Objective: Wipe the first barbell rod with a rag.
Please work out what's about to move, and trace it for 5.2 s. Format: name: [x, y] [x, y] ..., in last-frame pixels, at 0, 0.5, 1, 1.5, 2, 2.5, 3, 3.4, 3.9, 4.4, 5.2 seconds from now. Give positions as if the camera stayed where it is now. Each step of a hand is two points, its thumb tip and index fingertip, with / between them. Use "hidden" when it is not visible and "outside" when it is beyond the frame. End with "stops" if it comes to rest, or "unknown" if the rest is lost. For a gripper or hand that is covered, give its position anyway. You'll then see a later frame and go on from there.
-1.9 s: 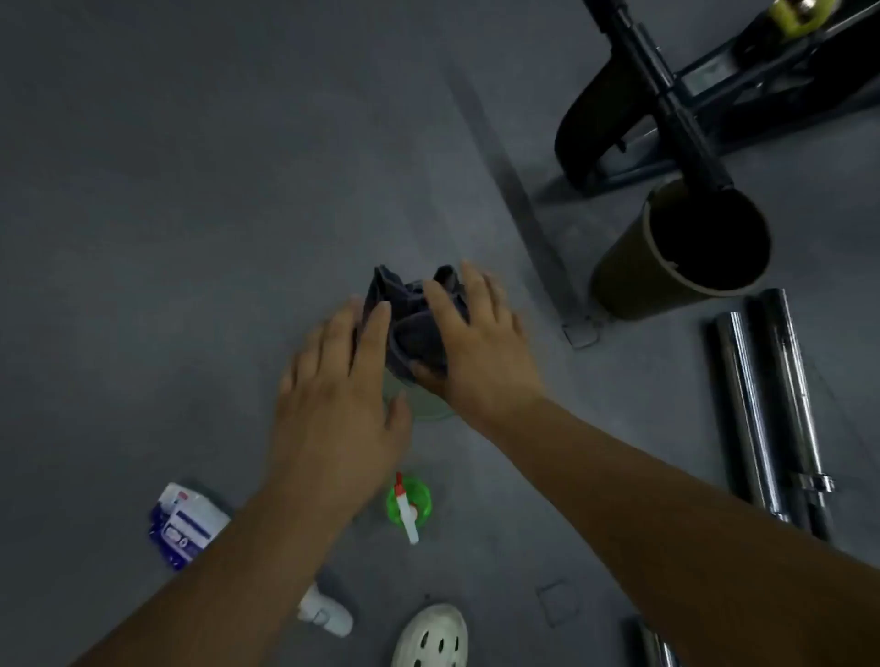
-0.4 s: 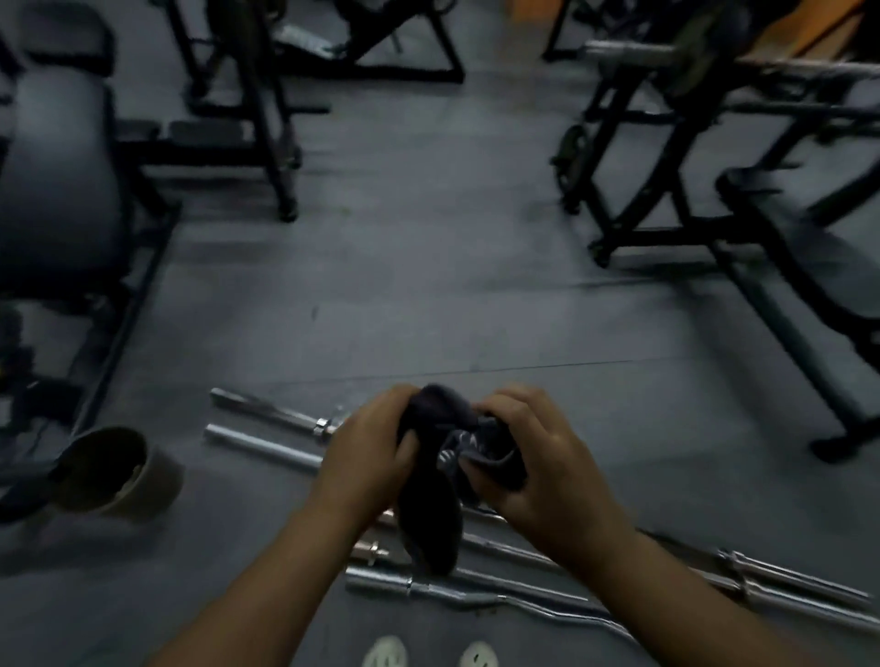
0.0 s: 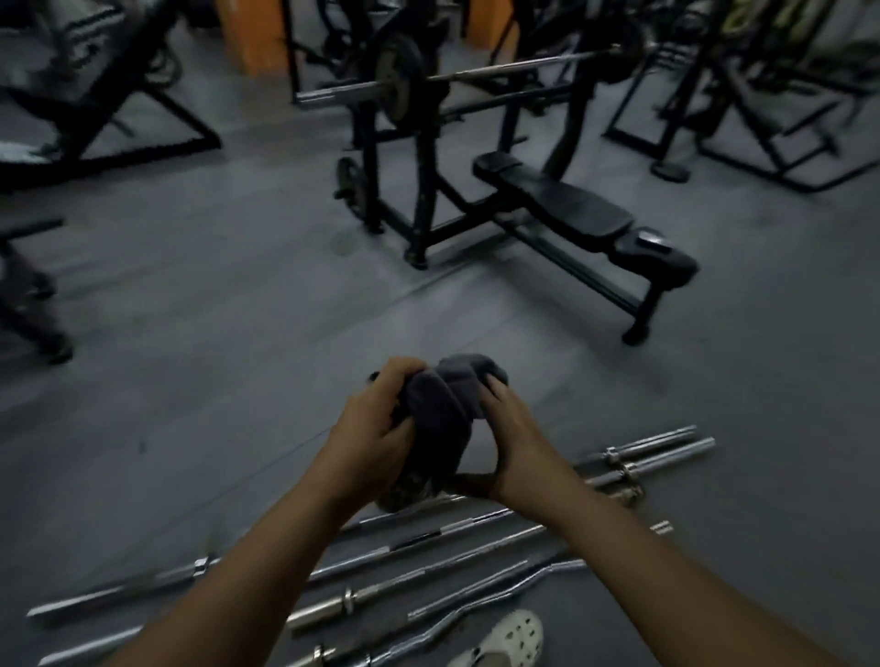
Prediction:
dark grey rag: [440, 419] [691, 443] [742, 480] [707, 573] [635, 587] [634, 598] [656, 631] [648, 633] [614, 592] [610, 600] [612, 618]
chrome EZ curl bar: [474, 605] [474, 605] [474, 605] [474, 605] [474, 605] [474, 605] [474, 605] [474, 605] [492, 587] [498, 595] [498, 597]
left hand: [417, 414]/[442, 387] [605, 471]/[619, 399] [691, 512]/[672, 453] [633, 568]/[625, 514] [594, 589]/[591, 551] [598, 580]/[600, 544] [623, 611]/[624, 571] [625, 621]/[626, 581] [603, 588]/[592, 562] [599, 603]/[588, 570] [600, 599]/[596, 560]
right hand: [444, 478]/[460, 372] [693, 448]/[701, 405] [742, 477]/[735, 438] [710, 567]/[722, 528] [635, 580]/[642, 563] [637, 583]/[644, 565] [662, 618]/[668, 595] [655, 622]/[667, 597] [614, 566]/[622, 544] [614, 572]/[619, 548] [610, 588]/[606, 558]

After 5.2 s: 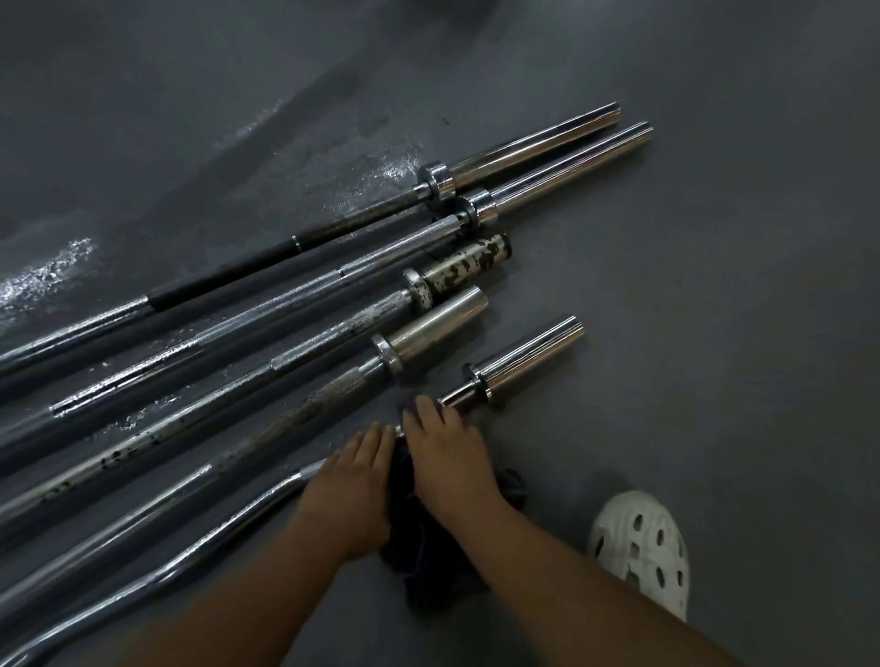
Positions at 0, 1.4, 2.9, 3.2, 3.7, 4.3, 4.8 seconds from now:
dark grey rag: [424, 534] [397, 536] [413, 520] [426, 516] [421, 513] [404, 524] [392, 539]
chrome EZ curl bar: [234, 523] [178, 567] [190, 567] [194, 564] [194, 561] [189, 568] [184, 564]
left hand: [394, 502]/[389, 417] [309, 525]/[339, 463] [304, 553]/[329, 467] [299, 571]/[327, 474] [305, 554]/[332, 464] [303, 546]/[323, 474] [302, 540]/[322, 462]
right hand: [426, 464]/[417, 404] [402, 490]/[369, 434] [433, 437]/[429, 413] [467, 436]/[462, 417] [452, 410]/[447, 410] [425, 443]/[405, 412] [396, 461]/[370, 436]

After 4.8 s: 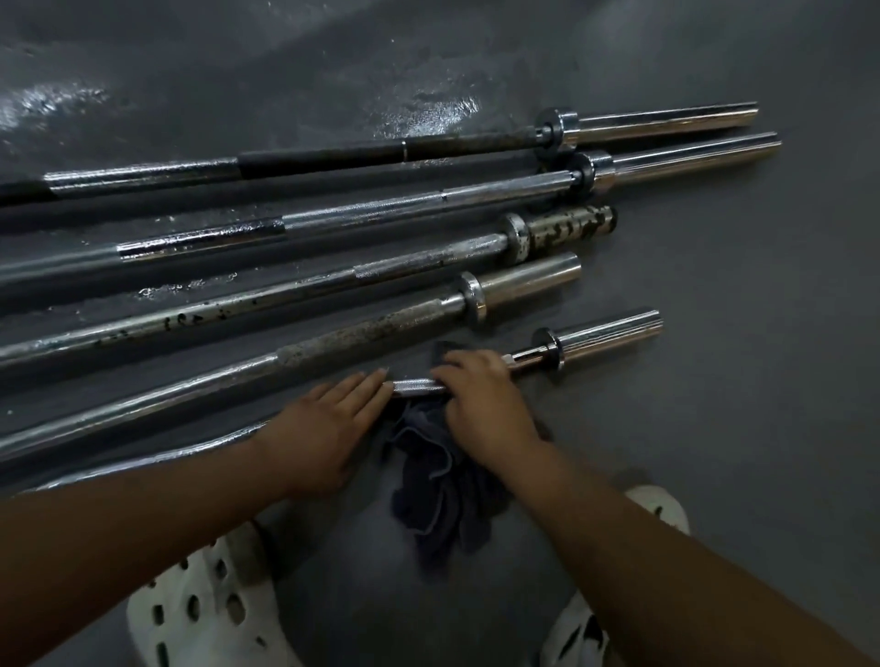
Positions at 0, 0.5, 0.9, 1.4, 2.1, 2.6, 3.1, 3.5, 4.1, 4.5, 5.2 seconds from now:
dark grey rag: [440, 474] [457, 455] [449, 460] [459, 456] [436, 475] [430, 476] [398, 485] [442, 470] [438, 479] [447, 476] [448, 475]
chrome EZ curl bar: [213, 443] [219, 441] [227, 438] [222, 439] [216, 446] [217, 445] [218, 446] [217, 448] [232, 439] stops
left hand: [356, 453]/[382, 383] [361, 452]/[395, 374] [366, 457]/[397, 374] [362, 462]/[396, 376] [337, 462]/[352, 403] [330, 490]/[357, 406] [327, 483]/[358, 403] [322, 472]/[358, 402] [332, 501]/[385, 410] [328, 504]/[382, 413] [367, 471]/[419, 393]
right hand: [460, 403]/[435, 371] [507, 383]/[506, 353] [497, 397]/[501, 350] [517, 388]/[520, 343] [508, 390]/[513, 339] [490, 399]/[488, 345] [414, 425]/[390, 377] [535, 395]/[549, 371] [487, 381]/[484, 359] [524, 375]/[527, 345] [499, 380]/[517, 334]

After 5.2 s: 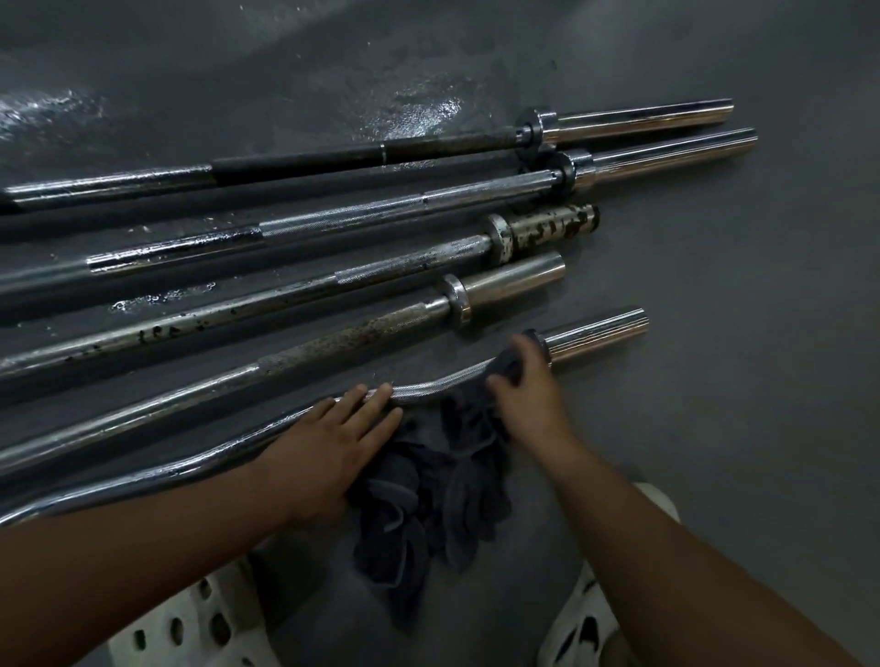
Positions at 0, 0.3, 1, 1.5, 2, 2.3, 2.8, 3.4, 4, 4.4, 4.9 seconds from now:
dark grey rag: [437, 481] [423, 494] [416, 484] [433, 478] [418, 485] [423, 480] [423, 472] [417, 481] [432, 481] [426, 483] [435, 477]
left hand: [354, 481]/[405, 399] [337, 501]/[383, 410] [350, 487]/[398, 403] [350, 481]/[401, 405] [352, 484]/[401, 407] [352, 486]/[400, 408] [355, 482]/[400, 407] [355, 485]/[395, 406] stops
right hand: [487, 384]/[503, 337] [443, 410]/[447, 354] [439, 432]/[403, 383] [504, 395]/[491, 341] [445, 437]/[432, 371] [430, 397]/[442, 377] [446, 381]/[441, 372] [394, 394]/[420, 394] [510, 373]/[499, 348] [438, 391]/[435, 373] [492, 358]/[488, 344]

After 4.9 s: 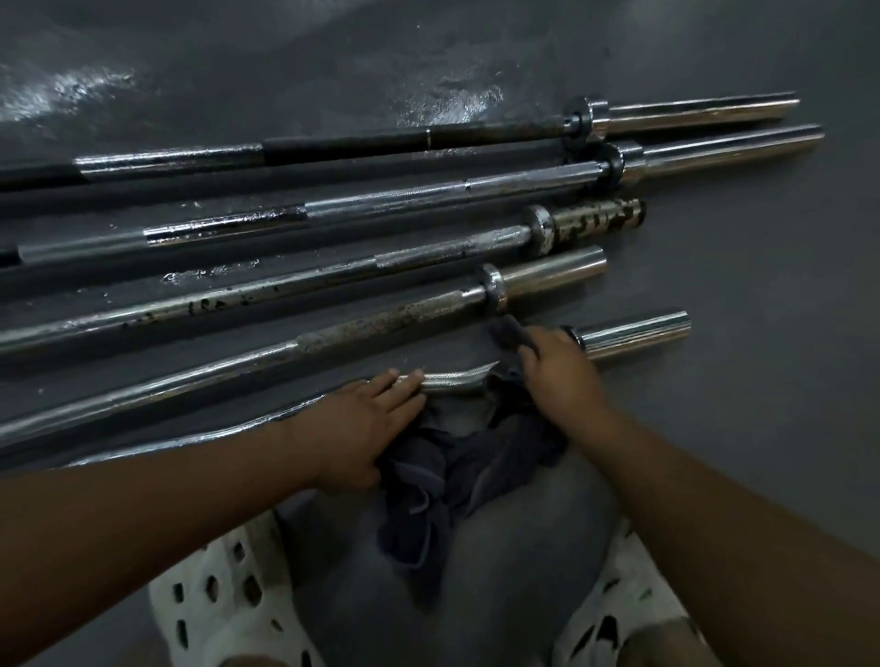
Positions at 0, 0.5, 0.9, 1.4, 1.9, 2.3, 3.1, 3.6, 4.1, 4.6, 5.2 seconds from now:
dark grey rag: [461, 465] [446, 467] [449, 468] [460, 464] [463, 462] [457, 465] [438, 474] [460, 464] [445, 473] [456, 465] [453, 462]
chrome EZ curl bar: [259, 422] [260, 424] [260, 422] [260, 423] [261, 421] [263, 421] [261, 421] [259, 423] [426, 383] [258, 424] [262, 426]
left hand: [385, 463]/[428, 386] [383, 466]/[429, 390] [380, 464]/[432, 390] [385, 465]/[432, 396] [382, 464]/[432, 396] [384, 467]/[433, 398] [386, 467]/[433, 396] [384, 468]/[432, 395] [376, 462]/[419, 388] [382, 463]/[427, 388] [380, 484]/[416, 393]
right hand: [525, 350]/[521, 336] [462, 401]/[432, 361] [488, 401]/[484, 375] [516, 370]/[519, 351] [560, 365]/[567, 325] [519, 377]/[525, 354] [454, 410]/[441, 375] [546, 373]/[543, 341] [481, 407]/[464, 364] [538, 400]/[535, 351] [520, 396]/[520, 351]

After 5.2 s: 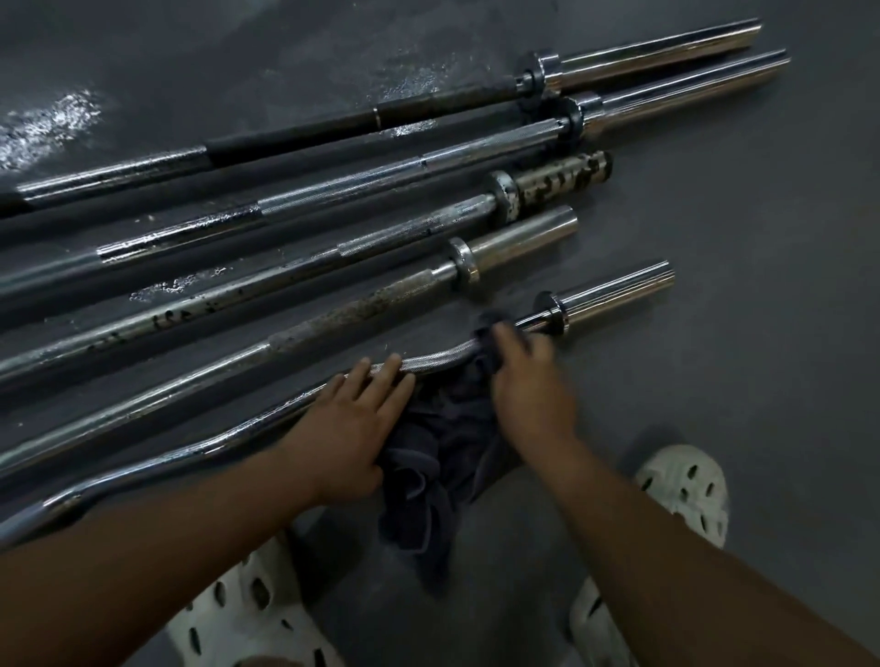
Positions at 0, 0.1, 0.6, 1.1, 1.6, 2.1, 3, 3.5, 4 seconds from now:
dark grey rag: [445, 443] [444, 444] [444, 443] [441, 443] [448, 437] [456, 447] [432, 450] [429, 460] [449, 448]
chrome EZ curl bar: [245, 430] [245, 430] [243, 433] [242, 434] [242, 433] [239, 435] [234, 436] stops
left hand: [373, 474]/[399, 379] [382, 470]/[409, 372] [384, 463]/[407, 363] [388, 462]/[409, 363] [384, 460]/[408, 363] [384, 461]/[408, 362] [379, 462]/[407, 364] stops
right hand: [505, 368]/[500, 323] [505, 367]/[512, 321] [502, 375]/[490, 323] [488, 375]/[510, 342] [503, 371]/[503, 362] [517, 350]/[527, 309] [471, 382]/[460, 330] [460, 395]/[451, 341] [497, 369]/[499, 316]

